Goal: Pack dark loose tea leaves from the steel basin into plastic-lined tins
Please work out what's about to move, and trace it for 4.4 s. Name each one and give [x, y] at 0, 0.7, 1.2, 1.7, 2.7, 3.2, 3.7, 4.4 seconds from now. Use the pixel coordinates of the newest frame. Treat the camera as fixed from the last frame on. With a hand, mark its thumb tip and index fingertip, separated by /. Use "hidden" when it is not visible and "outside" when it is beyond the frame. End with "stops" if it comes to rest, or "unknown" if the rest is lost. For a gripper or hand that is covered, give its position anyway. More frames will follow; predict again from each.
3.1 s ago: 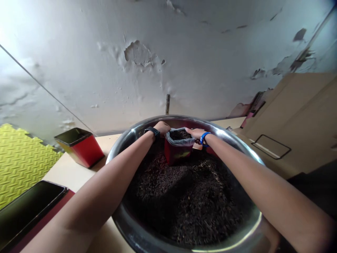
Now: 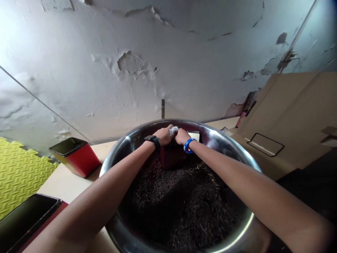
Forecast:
clear plastic liner bag: [173, 131] [177, 134] [172, 137] [172, 133] [176, 131] [175, 134] [180, 138] hidden
black tin lid with gold inside: [194, 138] [194, 138] [194, 138] [194, 138] [194, 138] [189, 134] [186, 131] [172, 126]
left hand: [177, 132]/[173, 131] [169, 144]/[172, 142] [172, 148]/[178, 130] [171, 147]/[171, 139] [179, 134]/[175, 140] [175, 134]/[174, 129] [178, 135]/[178, 136] [162, 139]/[165, 136]
right hand: [172, 138]/[173, 138] [178, 138]/[176, 138] [172, 138]/[170, 139] [171, 133]/[173, 135] [184, 125]/[179, 128] unknown

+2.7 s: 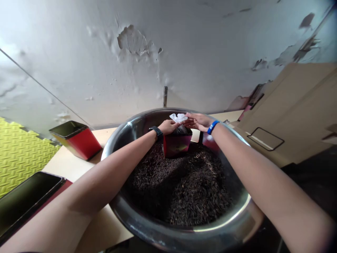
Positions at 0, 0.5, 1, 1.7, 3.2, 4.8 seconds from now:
red rectangular tea tin: [176, 143] [176, 145] [177, 143] [176, 142] [173, 144] [182, 154]
clear plastic liner bag: [179, 119] [178, 123] [182, 127] hidden hidden hidden
black tin lid with gold inside: [195, 136] [190, 130] [186, 125] [174, 125] [171, 131] [188, 141]
left hand: [181, 123]/[177, 129] [177, 123]/[176, 118] [180, 124]/[180, 125] [164, 127]/[166, 124] [168, 122]/[165, 123] unknown

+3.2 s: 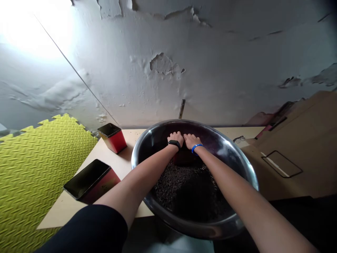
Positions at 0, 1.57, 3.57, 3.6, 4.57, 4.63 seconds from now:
red rectangular tea tin: [184, 154] [191, 166] [267, 163] [267, 164] hidden hidden
black tin lid with gold inside: [184, 144] [194, 157] [276, 148] [276, 148] hidden hidden
right hand: [183, 136]/[184, 139] [199, 159]/[190, 146] [276, 151]/[283, 145] [275, 152]/[283, 145] unknown

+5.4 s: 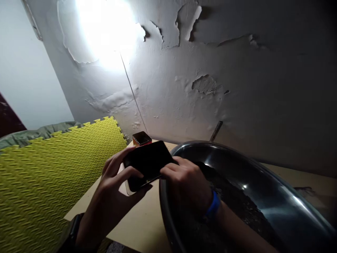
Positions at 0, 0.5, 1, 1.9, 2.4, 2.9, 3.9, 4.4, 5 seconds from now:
red rectangular tea tin: [148, 171] [237, 163] [220, 182] [221, 181] [224, 190] [219, 190] [215, 184] stops
clear plastic liner bag: hidden hidden hidden hidden hidden [221, 182] [230, 171] [238, 162] [224, 165]
black tin lid with gold inside: [148, 164] [237, 157] [225, 172] [268, 161] [242, 198] stops
left hand: [145, 181]/[142, 178] [235, 169]/[224, 162] [219, 170]/[222, 169] [214, 172]/[221, 169] [222, 190]/[232, 180] [223, 191]/[231, 177] [223, 167]/[233, 172] [221, 148]/[234, 146] [224, 158]/[226, 163]
right hand: [167, 176]/[162, 177] [250, 171]/[241, 168] [229, 182]/[230, 183] [294, 167]/[280, 155] [248, 174]/[242, 174] [232, 183]/[230, 180] [243, 170]/[239, 157] [252, 161]/[252, 157] [232, 171]/[227, 158]

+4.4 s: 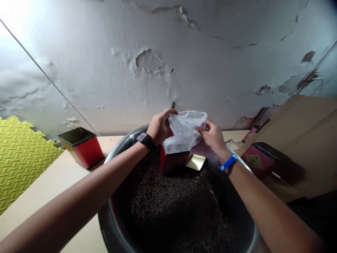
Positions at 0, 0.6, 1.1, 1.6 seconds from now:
clear plastic liner bag: [185, 131] [176, 139] [179, 142] [178, 144]
left hand: [168, 121]/[178, 115] [175, 132]/[177, 136] [184, 129]/[184, 134] [169, 147]/[171, 146]
right hand: [195, 126]/[196, 124] [183, 142]/[178, 131] [188, 134]/[189, 134] [184, 153]/[184, 149]

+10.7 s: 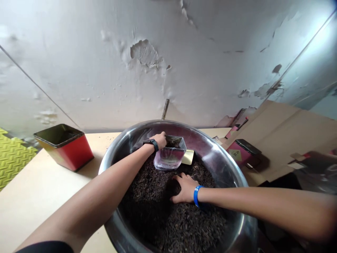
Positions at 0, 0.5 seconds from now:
right hand: [172, 203]/[173, 179] [171, 195]/[166, 185]

